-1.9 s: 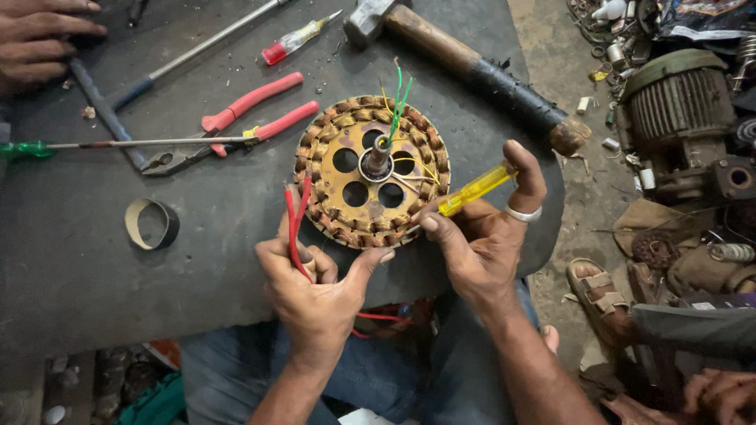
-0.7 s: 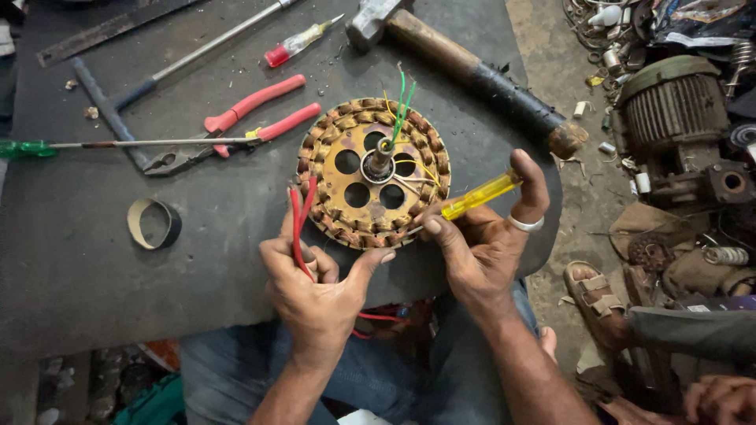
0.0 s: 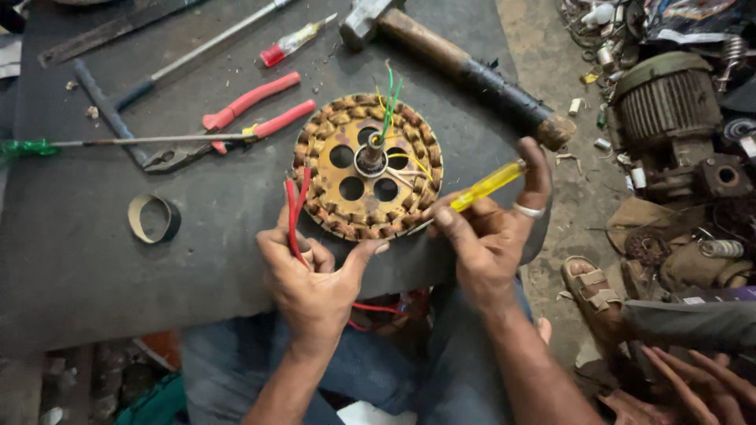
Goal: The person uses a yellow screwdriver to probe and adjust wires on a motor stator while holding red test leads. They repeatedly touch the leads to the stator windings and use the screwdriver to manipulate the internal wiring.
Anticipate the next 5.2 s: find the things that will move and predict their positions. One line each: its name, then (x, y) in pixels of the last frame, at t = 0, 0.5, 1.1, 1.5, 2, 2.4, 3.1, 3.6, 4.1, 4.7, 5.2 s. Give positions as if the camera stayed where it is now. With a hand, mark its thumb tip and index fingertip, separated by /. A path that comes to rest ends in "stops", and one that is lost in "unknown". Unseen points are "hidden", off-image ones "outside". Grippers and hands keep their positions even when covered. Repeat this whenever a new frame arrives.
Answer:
yellow screwdriver: (474, 195) (475, 254) (472, 253) (467, 262) (489, 234) (471, 209) (460, 205) (464, 208) (467, 204) (483, 204) (467, 205)
left hand: (376, 239)/(306, 232) (382, 242)/(303, 208) (383, 243)/(308, 227) (378, 242)/(308, 239) (378, 244)/(304, 246) (379, 245)/(305, 245) (378, 243)/(306, 231) (378, 243)/(302, 218) (378, 241)/(304, 218) (374, 241)/(303, 234) (378, 243)/(302, 215)
right hand: (438, 211)/(528, 146) (438, 251)/(462, 240) (435, 250)/(457, 241) (427, 254)/(453, 242) (452, 234)/(511, 195) (440, 218)/(535, 161) (429, 215)/(502, 159) (436, 218)/(518, 159) (439, 212)/(522, 157) (454, 205)/(538, 163) (441, 212)/(516, 159)

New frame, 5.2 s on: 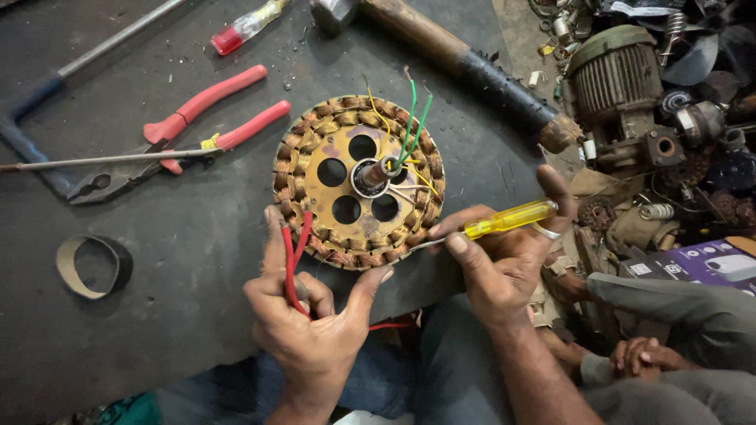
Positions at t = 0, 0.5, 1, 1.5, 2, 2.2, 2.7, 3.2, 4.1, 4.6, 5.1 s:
yellow screwdriver: (487, 226) (478, 229) (475, 227) (461, 213) (459, 211) (461, 215) (474, 227) (469, 226) (500, 286) (494, 298) (491, 295)
round motor stator with copper windings: (358, 182) (358, 183) (360, 182) (359, 185) (363, 189) (363, 188) (363, 187) (362, 189) (372, 188) stops
left hand: (385, 272)/(292, 248) (380, 271)/(299, 283) (378, 270)/(298, 279) (377, 268)/(298, 263) (379, 273)/(302, 287) (378, 271)/(301, 282) (381, 274)/(296, 265) (382, 273)/(300, 268) (389, 272)/(307, 283) (384, 270)/(299, 276) (385, 270)/(298, 275)
right hand: (456, 234)/(542, 174) (444, 236)/(528, 176) (441, 237)/(520, 173) (429, 231)/(490, 161) (430, 233)/(482, 164) (434, 234)/(488, 156) (440, 240)/(515, 168) (433, 242)/(504, 175) (454, 277)/(472, 269) (443, 285)/(456, 280) (438, 283)/(455, 277)

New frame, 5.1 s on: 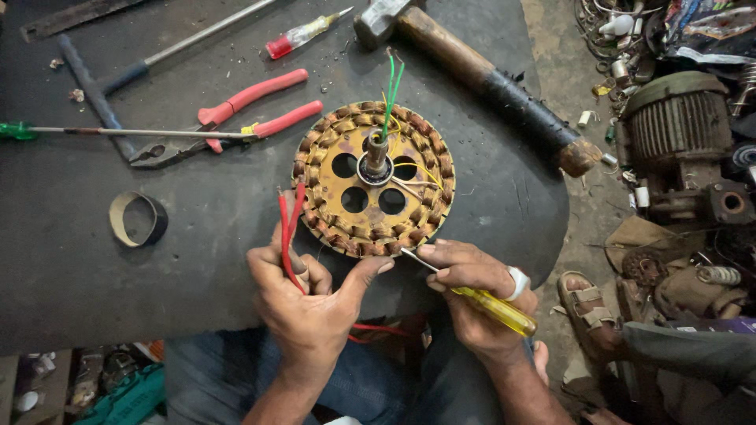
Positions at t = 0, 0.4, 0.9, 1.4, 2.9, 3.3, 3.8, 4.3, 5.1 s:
yellow screwdriver: (477, 296) (474, 294) (475, 294) (474, 295) (473, 226) (462, 219) (465, 224) (457, 227) (460, 221)
left hand: (381, 259)/(301, 250) (380, 256)/(303, 238) (381, 254)/(301, 250) (380, 256)/(302, 240) (379, 262)/(301, 238) (379, 263)/(295, 211) (380, 262)/(294, 209) (378, 264)/(294, 211) (378, 264)/(298, 219)
right hand: (429, 279)/(444, 273) (428, 278)/(442, 272) (430, 274)/(436, 272) (429, 273)/(437, 273) (439, 239)/(538, 184) (431, 236)/(508, 172) (432, 239)/(514, 182) (430, 238)/(509, 179) (428, 240)/(497, 177)

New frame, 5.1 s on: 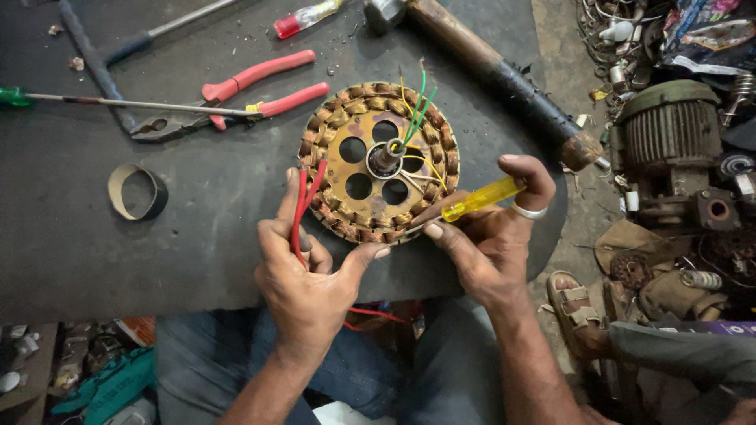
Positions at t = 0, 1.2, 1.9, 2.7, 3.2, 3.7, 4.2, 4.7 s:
yellow screwdriver: (465, 205) (480, 275) (475, 275) (470, 279) (507, 249) (479, 207) (471, 193) (461, 196)
left hand: (381, 246)/(301, 197) (382, 238)/(307, 221) (383, 238)/(305, 194) (378, 236)/(307, 210) (379, 236)/(302, 214) (382, 244)/(295, 179) (390, 246)/(300, 192) (386, 242)/(306, 233)
right hand: (432, 224)/(506, 162) (435, 264)/(447, 259) (429, 256)/(440, 256) (429, 249)/(434, 255) (466, 227)/(488, 218) (439, 217)/(557, 160) (433, 211)/(523, 140) (428, 217)/(510, 142)

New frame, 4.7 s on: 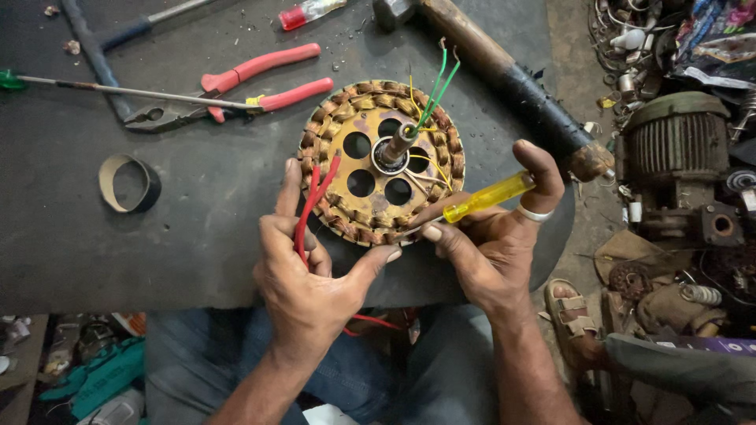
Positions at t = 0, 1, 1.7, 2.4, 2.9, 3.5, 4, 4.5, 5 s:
right hand: (432, 225)/(521, 153) (429, 225)/(520, 154) (428, 231)/(509, 163) (431, 222)/(519, 149) (430, 224)/(514, 156) (431, 227)/(511, 156) (431, 226)/(515, 159) (432, 226)/(516, 161) (429, 228)/(503, 153)

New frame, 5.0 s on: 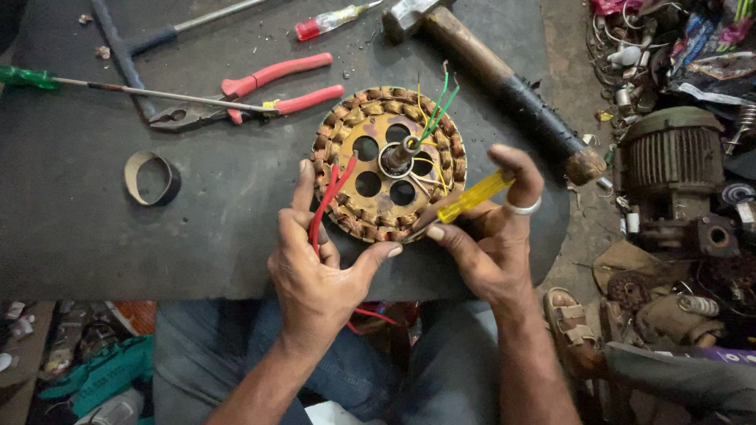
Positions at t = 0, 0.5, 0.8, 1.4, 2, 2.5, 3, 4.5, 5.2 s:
yellow screwdriver: (461, 204) (467, 203) (468, 203) (459, 196) (494, 242) (469, 281) (468, 280) (453, 181) (446, 177)
right hand: (432, 223)/(503, 151) (436, 220)/(516, 156) (436, 220)/(516, 156) (429, 216)/(494, 145) (452, 238)/(521, 196) (421, 262)/(434, 261) (419, 259)/(432, 257) (426, 207)/(494, 120) (417, 205)/(482, 119)

